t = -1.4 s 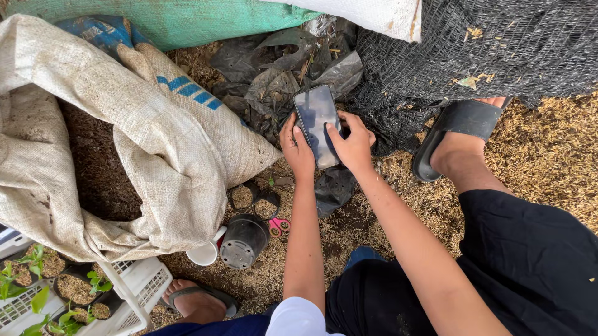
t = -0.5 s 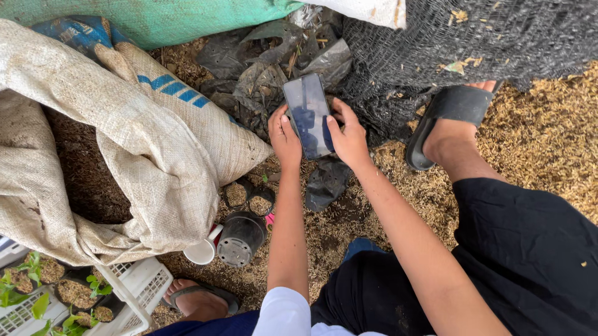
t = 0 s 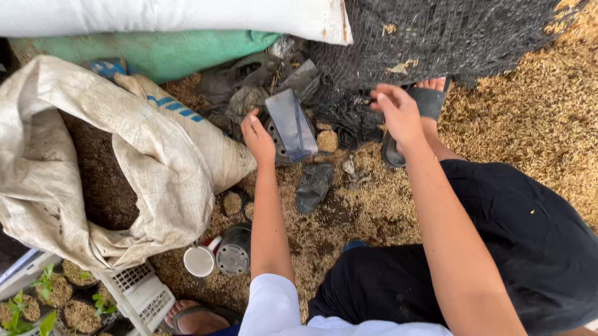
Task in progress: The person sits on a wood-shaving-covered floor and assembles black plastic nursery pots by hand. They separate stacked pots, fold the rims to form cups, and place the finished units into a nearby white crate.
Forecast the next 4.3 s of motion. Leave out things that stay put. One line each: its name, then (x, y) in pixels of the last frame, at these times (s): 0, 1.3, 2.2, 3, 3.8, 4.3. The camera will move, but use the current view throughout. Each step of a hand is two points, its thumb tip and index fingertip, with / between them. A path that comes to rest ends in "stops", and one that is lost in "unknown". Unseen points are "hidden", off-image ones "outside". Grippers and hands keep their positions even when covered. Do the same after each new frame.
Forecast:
black smartphone: (292, 125) (290, 132) (298, 126) (302, 119) stops
small blue stool: (354, 245) (354, 245) (354, 245) (354, 245) (385, 266) (378, 266)
left hand: (251, 110)/(257, 104) (272, 101)/(293, 109) (271, 98)/(300, 101) (332, 144)/(349, 114) (376, 247)/(359, 230) (362, 265)/(344, 252)
right hand: (376, 90)/(372, 82) (399, 117)/(394, 114) unknown

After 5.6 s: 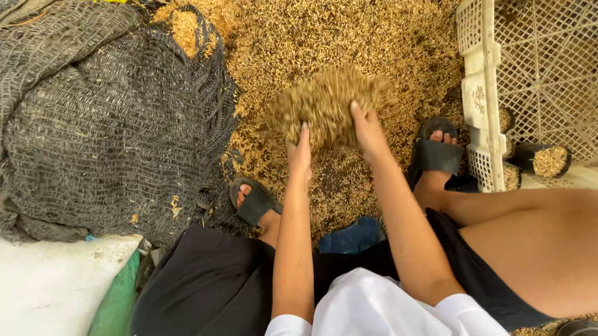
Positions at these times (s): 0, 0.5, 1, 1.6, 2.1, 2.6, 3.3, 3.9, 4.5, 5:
thick stack of black nursery bags: hidden hidden (547, 270) (455, 180) (560, 112) (416, 132) (332, 166) (338, 155) (345, 178) (348, 182)
flat black nursery bag: hidden hidden hidden hidden hidden hidden hidden (414, 98) (423, 137) (423, 137)
left hand: (305, 124)/(287, 137) (298, 165)/(292, 161) (286, 155)/(286, 154) (297, 158)/(297, 164) (338, 146)/(335, 146) (353, 139)/(350, 139) (326, 149)/(332, 131) (328, 145)/(340, 130) (340, 149)/(351, 136) (341, 155)/(346, 140)
right hand: (353, 107)/(369, 109) (327, 133)/(337, 132) (454, 153)/(487, 123) (427, 185)/(464, 175) (534, 135)/(585, 100) (423, 137)/(456, 78) (363, 174)/(361, 144) (419, 114)/(422, 105) (372, 173)/(363, 158) (382, 166)/(381, 161)

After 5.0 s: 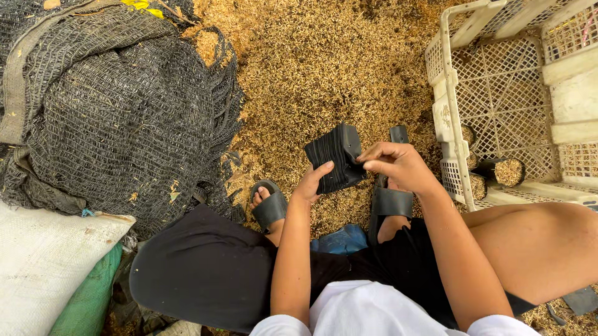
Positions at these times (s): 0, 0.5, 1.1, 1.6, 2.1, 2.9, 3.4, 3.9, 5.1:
thick stack of black nursery bags: (335, 159) (328, 158) (331, 181) (335, 184) stops
thin bundle of black nursery bags: hidden (378, 118) (343, 119) (383, 109) (378, 122) (357, 150) (363, 149) (347, 152) (344, 156)
left hand: (330, 163)/(335, 153) (329, 157)/(319, 154) (342, 177)/(307, 166) (372, 124)/(369, 110) (371, 115)/(379, 111) (352, 146)/(352, 148) (349, 149)/(349, 148) (342, 150)/(339, 155) (345, 152)/(341, 152)
right hand: (366, 164)/(365, 160) (400, 124)/(402, 114) (366, 118)/(365, 108) (383, 113)/(392, 107) (377, 130)/(386, 120) (354, 163)/(364, 147) (383, 145)/(384, 143) (354, 162)/(363, 147) (395, 141)/(410, 128)

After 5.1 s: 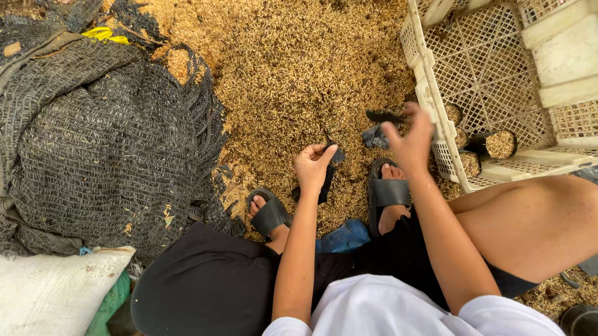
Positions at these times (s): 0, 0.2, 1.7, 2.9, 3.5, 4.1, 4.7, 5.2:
thick stack of black nursery bags: (322, 187) (322, 187) (318, 168) (321, 150) (336, 195) stops
thin bundle of black nursery bags: hidden hidden hidden hidden (336, 128) (345, 135) (338, 135) (318, 140)
left hand: (333, 148)/(330, 149) (338, 148)/(335, 151) (322, 162)/(319, 159) (325, 165)/(309, 156) (332, 147)/(338, 140) (343, 152)/(343, 151) (332, 145)/(341, 150) (311, 147)/(321, 149)
right hand: (380, 129)/(393, 115) (345, 156)/(351, 140) (333, 188)/(328, 165) (335, 158)/(340, 152) (341, 156)/(344, 143) (346, 150)/(348, 147) (344, 147)/(348, 141) (375, 127)/(378, 125)

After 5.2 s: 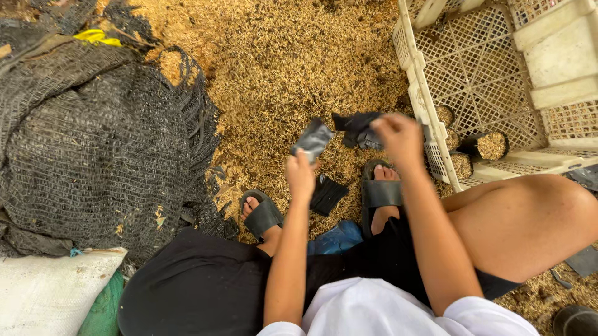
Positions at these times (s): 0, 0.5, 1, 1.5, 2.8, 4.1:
thin bundle of black nursery bags: (312, 141) (336, 134) (330, 137) (333, 131) (326, 138) (326, 136)
left hand: (305, 149)/(315, 150) (329, 144)/(330, 145) (326, 145)/(327, 141) (329, 143)/(329, 137) (313, 146)/(316, 140) (320, 143)/(320, 142)
right hand: (368, 129)/(371, 126) (334, 156)/(342, 139) (344, 136)/(340, 133) (345, 131)/(345, 126) (344, 131)/(347, 128) (327, 154)/(331, 138)

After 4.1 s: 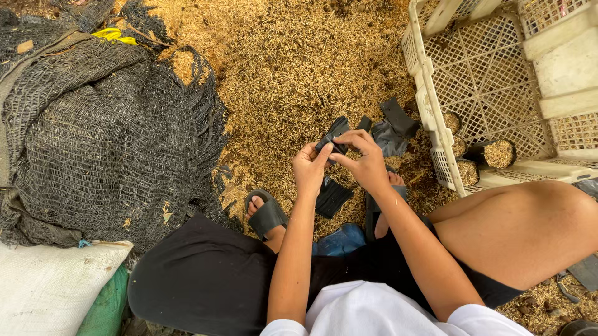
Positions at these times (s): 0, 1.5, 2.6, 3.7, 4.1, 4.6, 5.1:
thin bundle of black nursery bags: (333, 138) (335, 132) (350, 115) (332, 129) (341, 126) (333, 133) (343, 132)
flat black nursery bag: hidden hidden hidden hidden hidden (425, 99) (400, 115)
left hand: (327, 146)/(327, 144) (327, 143)/(326, 138) (346, 118)/(343, 117) (320, 134)/(317, 136) (332, 130)/(330, 132) (325, 141)/(320, 141) (342, 136)/(336, 133)
right hand: (333, 156)/(338, 140) (399, 106)/(402, 105) (378, 107)/(376, 109) (411, 95)/(409, 102) (342, 139)/(350, 122) (428, 92)/(427, 97) (350, 134)/(350, 127)

